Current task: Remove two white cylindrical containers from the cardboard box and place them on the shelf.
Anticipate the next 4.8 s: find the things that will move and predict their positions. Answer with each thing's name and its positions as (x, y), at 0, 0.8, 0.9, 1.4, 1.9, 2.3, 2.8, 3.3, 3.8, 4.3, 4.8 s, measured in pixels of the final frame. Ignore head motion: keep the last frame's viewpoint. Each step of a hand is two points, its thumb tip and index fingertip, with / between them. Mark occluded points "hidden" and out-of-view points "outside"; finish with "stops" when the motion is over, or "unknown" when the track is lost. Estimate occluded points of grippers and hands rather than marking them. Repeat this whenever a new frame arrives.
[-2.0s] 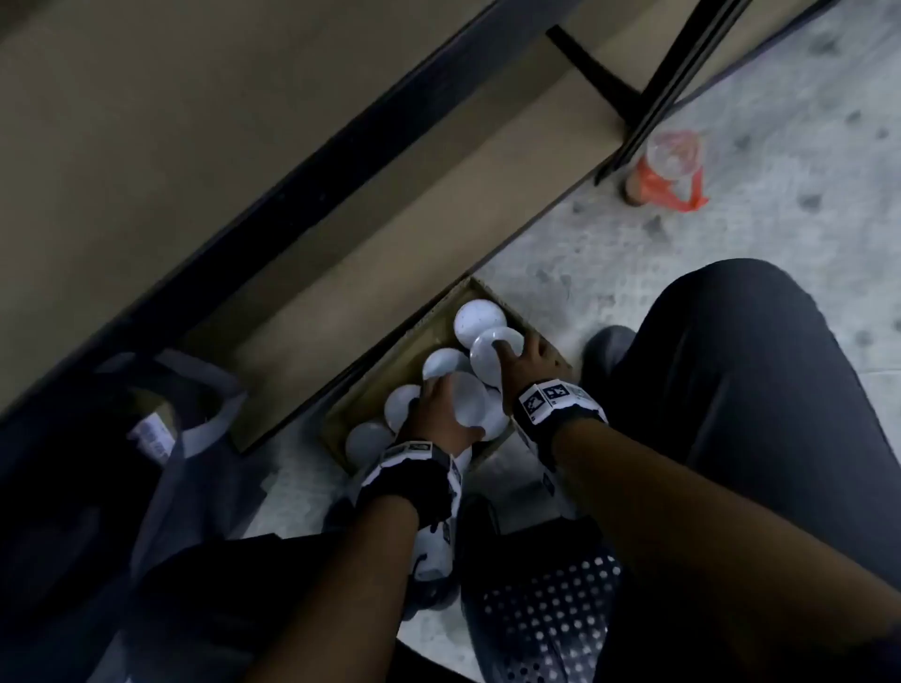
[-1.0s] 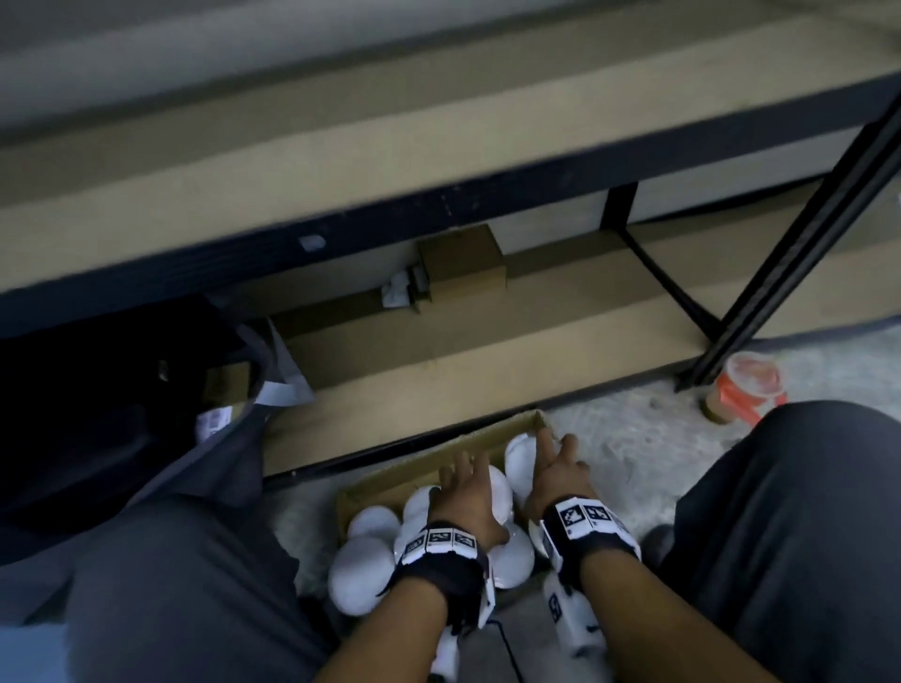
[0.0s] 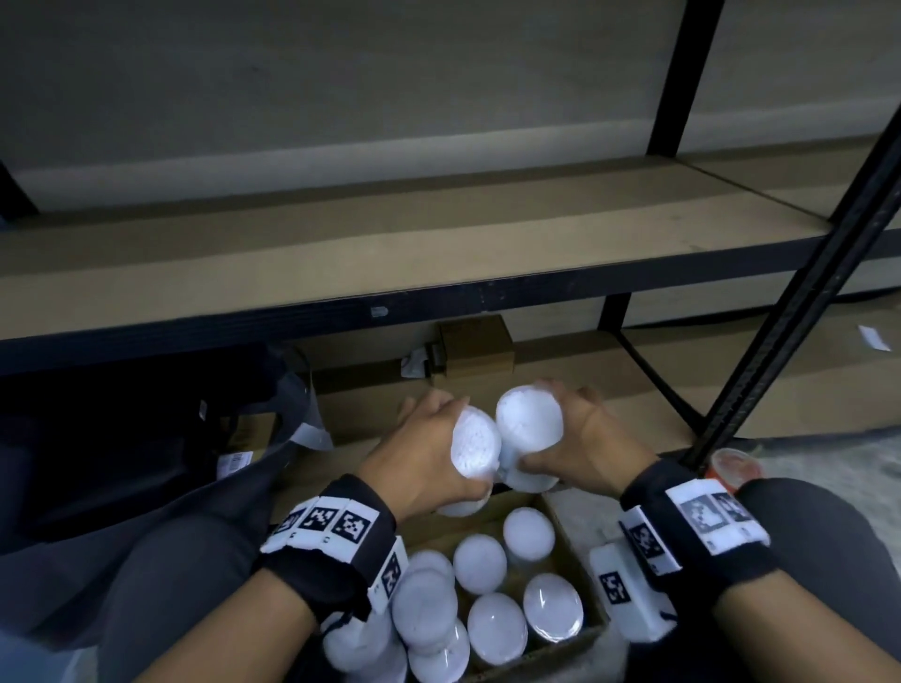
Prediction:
white cylindrical container: (472, 453) (472, 240) (470, 227) (470, 216) (472, 230) (467, 231) (466, 230) (469, 228) (484, 217) (489, 204) (493, 195)
white cylindrical container: (529, 434) (567, 223) (566, 210) (553, 208) (547, 223) (543, 225) (540, 221) (541, 224) (544, 209) (542, 195) (540, 184)
left hand: (492, 484)/(470, 392) (507, 245)/(487, 201) (505, 224)/(478, 200) (494, 210)/(475, 173) (496, 222)/(488, 172) (497, 223)/(485, 197) (485, 220)/(480, 183) (486, 215)/(483, 187) (499, 203)/(489, 177) (503, 190)/(494, 166) (503, 182)/(492, 162)
right hand: (522, 467)/(530, 387) (548, 237)/(573, 161) (546, 222)/(571, 146) (534, 212)/(562, 145) (529, 216)/(541, 175) (530, 216)/(539, 178) (548, 201)/(531, 177) (562, 191)/(529, 185) (562, 185)/(538, 177) (558, 181)/(536, 170) (552, 173)/(537, 162)

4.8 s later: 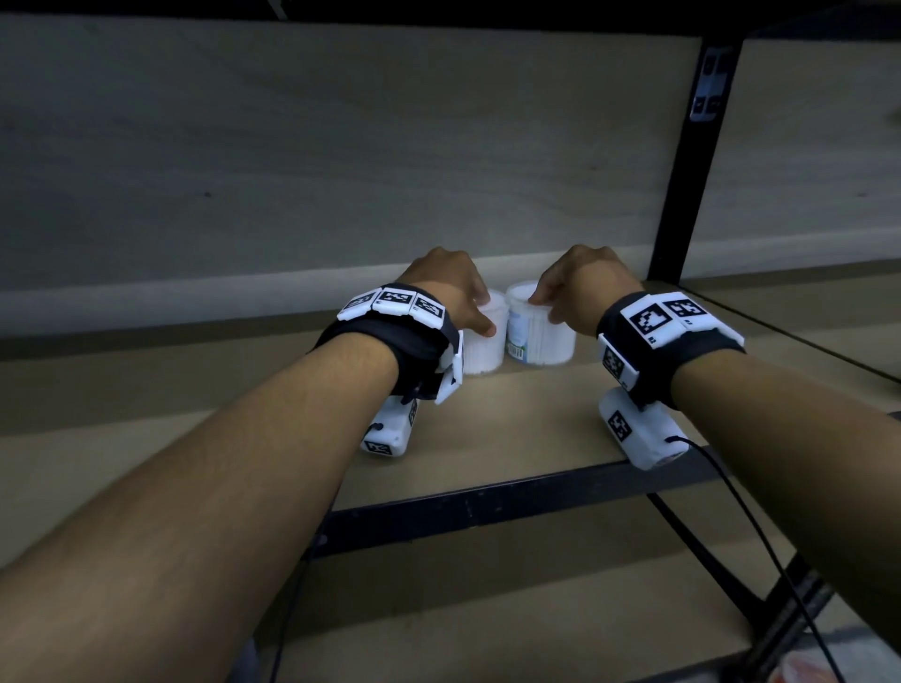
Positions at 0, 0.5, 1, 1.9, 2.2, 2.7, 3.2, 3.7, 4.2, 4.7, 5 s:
white cylindrical container: (483, 337) (486, 328) (486, 326) (467, 313) stops
left hand: (495, 328)/(481, 301) (496, 321)/(483, 290) (502, 331)/(492, 269) (501, 552)/(476, 508) (466, 682)/(450, 623) outside outside outside outside outside outside
right hand: (554, 316)/(536, 305) (554, 306)/(536, 298) (553, 318)/(539, 272) (551, 534)/(546, 494) (520, 629)/(517, 584) outside outside outside outside outside outside

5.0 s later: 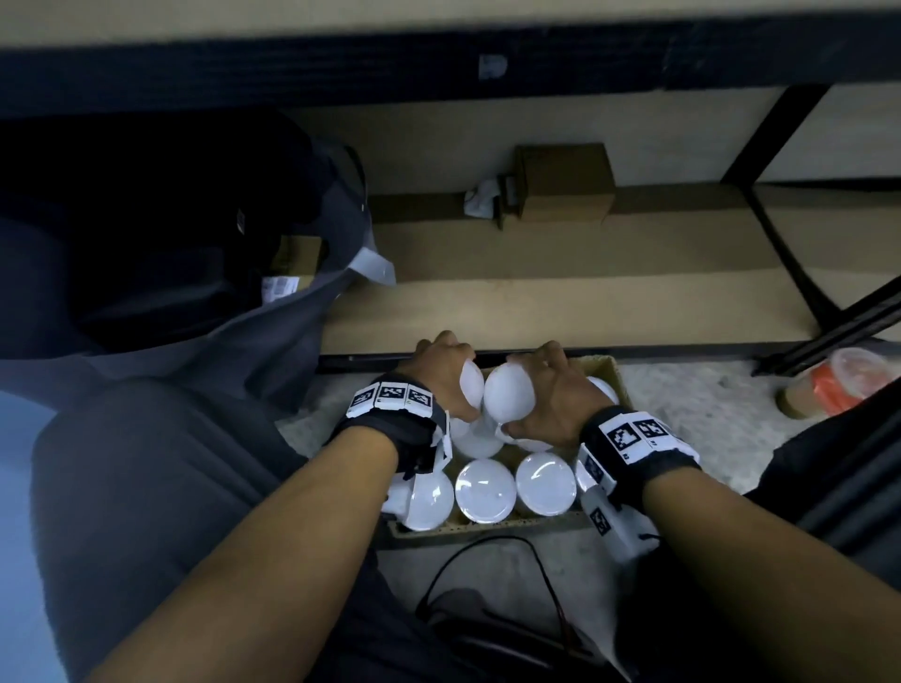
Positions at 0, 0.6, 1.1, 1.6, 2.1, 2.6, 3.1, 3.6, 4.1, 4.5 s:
white cylindrical container: (467, 389) (522, 268) outside outside outside outside outside outside outside outside
white cylindrical container: (510, 399) (600, 290) (736, 27) outside outside outside outside outside outside outside
left hand: (475, 424)/(470, 372) (535, 288)/(521, 218) outside outside outside outside outside outside outside outside
right hand: (505, 431)/(510, 363) (578, 307)/(575, 227) (710, 15)/outside outside outside outside outside outside outside outside

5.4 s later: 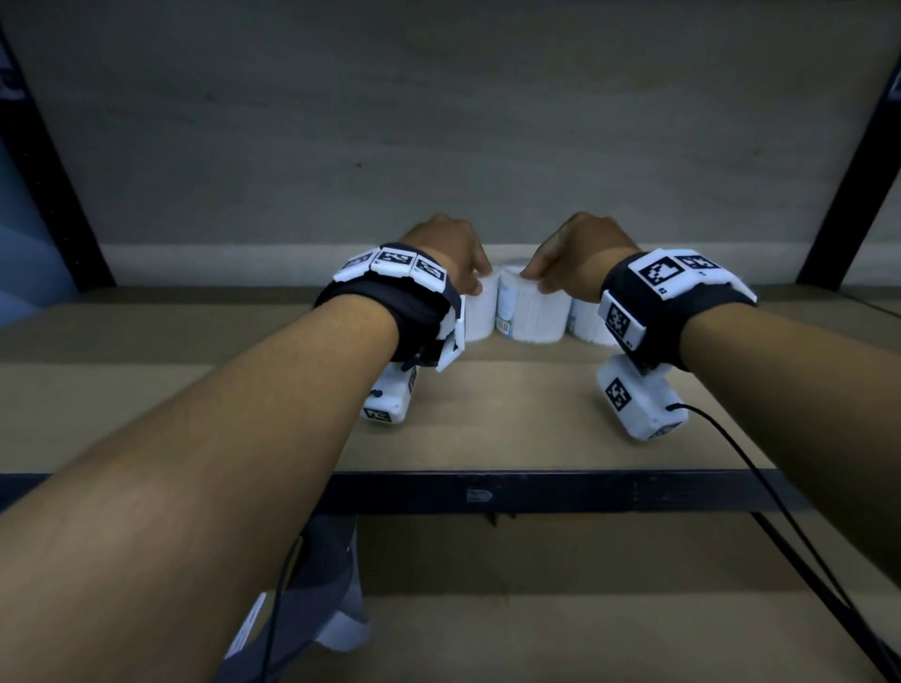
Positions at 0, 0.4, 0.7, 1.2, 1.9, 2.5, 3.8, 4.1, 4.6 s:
white cylindrical container: (476, 308) (475, 303) (459, 291) stops
left hand: (479, 285)/(487, 261) (469, 310)/(477, 256) (491, 302)/(500, 266) (532, 400)/(529, 370) (639, 660)/(625, 615) outside outside outside outside
right hand: (542, 285)/(528, 273) (551, 288)/(525, 260) (563, 314)/(542, 284) (610, 392)/(590, 361) (692, 656)/(666, 617) outside outside outside outside

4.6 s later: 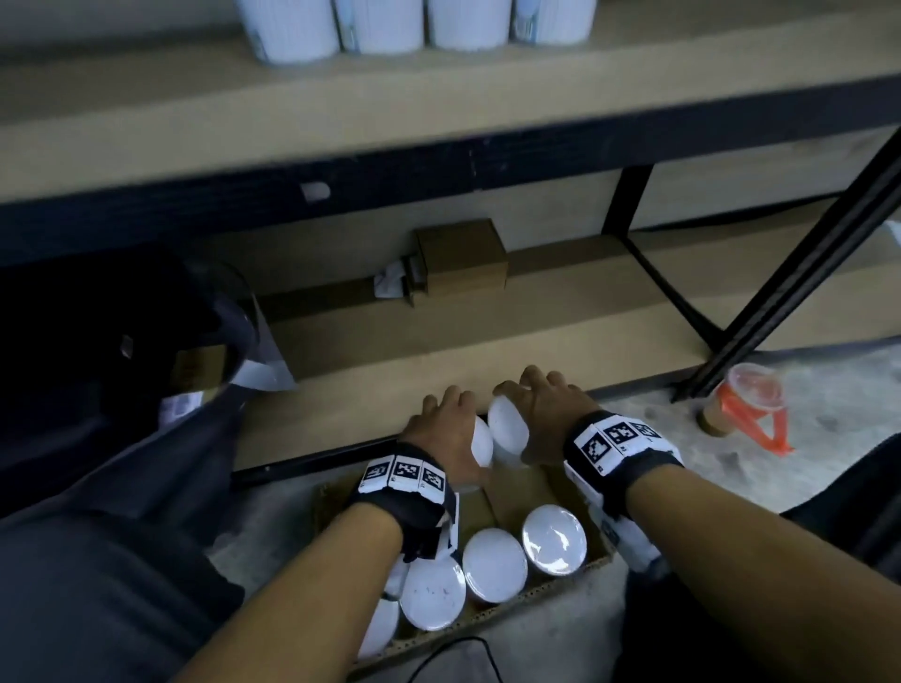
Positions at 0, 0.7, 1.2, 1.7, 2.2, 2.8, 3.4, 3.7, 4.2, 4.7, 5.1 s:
white cylindrical container: (477, 444) (434, 359) (291, 182) (138, 40) (86, 39) (89, 61) (37, 68) (10, 66) (26, 60) (63, 45) (80, 38)
white cylindrical container: (508, 428) (515, 341) (454, 156) outside (259, 11) (256, 44) (194, 49) (158, 51) (149, 43) (161, 31) (172, 27)
left hand: (488, 476)/(472, 419) (460, 393)/(448, 305) (358, 195)/(339, 99) (215, 11)/outside outside (139, 31)/outside (62, 33)/outside (22, 32)/outside (26, 25)/outside (57, 10)/outside (77, 17)/outside
right hand: (518, 459)/(500, 393) (512, 383)/(491, 282) (446, 184)/(415, 59) outside outside (232, 27)/outside (169, 37)/outside (127, 38)/outside (114, 21)/outside (131, 12)/outside (143, 7)/outside

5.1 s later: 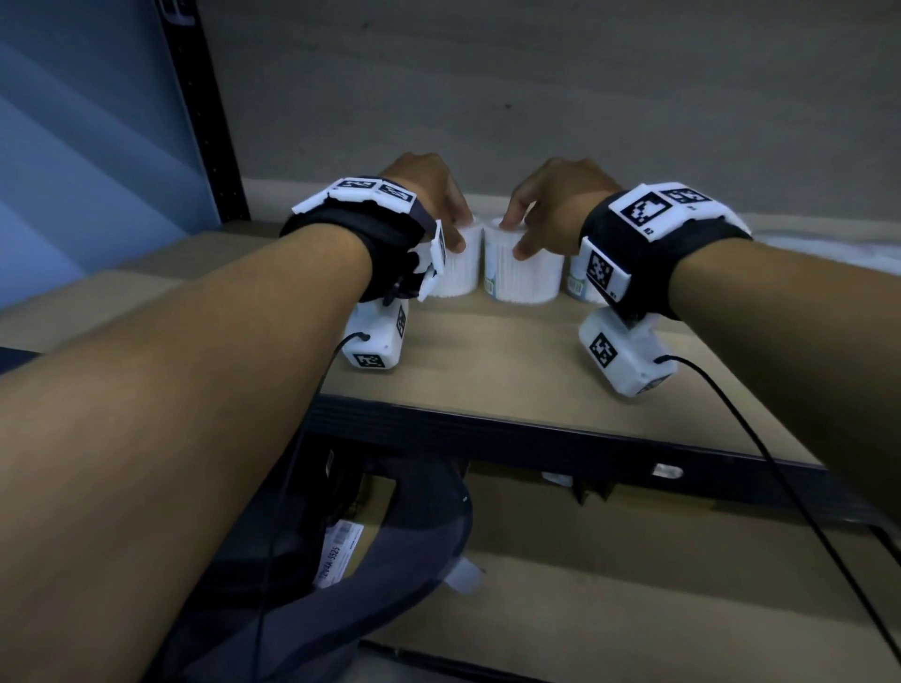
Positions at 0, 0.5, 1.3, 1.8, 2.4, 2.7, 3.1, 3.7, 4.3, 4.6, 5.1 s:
left hand: (463, 247)/(464, 218) (467, 243)/(466, 218) (485, 252)/(476, 187) (596, 329)/(582, 281) outside/(809, 652) outside outside outside outside outside outside
right hand: (516, 252)/(508, 226) (518, 249)/(512, 223) (563, 262)/(557, 200) (700, 359)/(666, 301) outside/(837, 629) outside outside outside outside outside outside

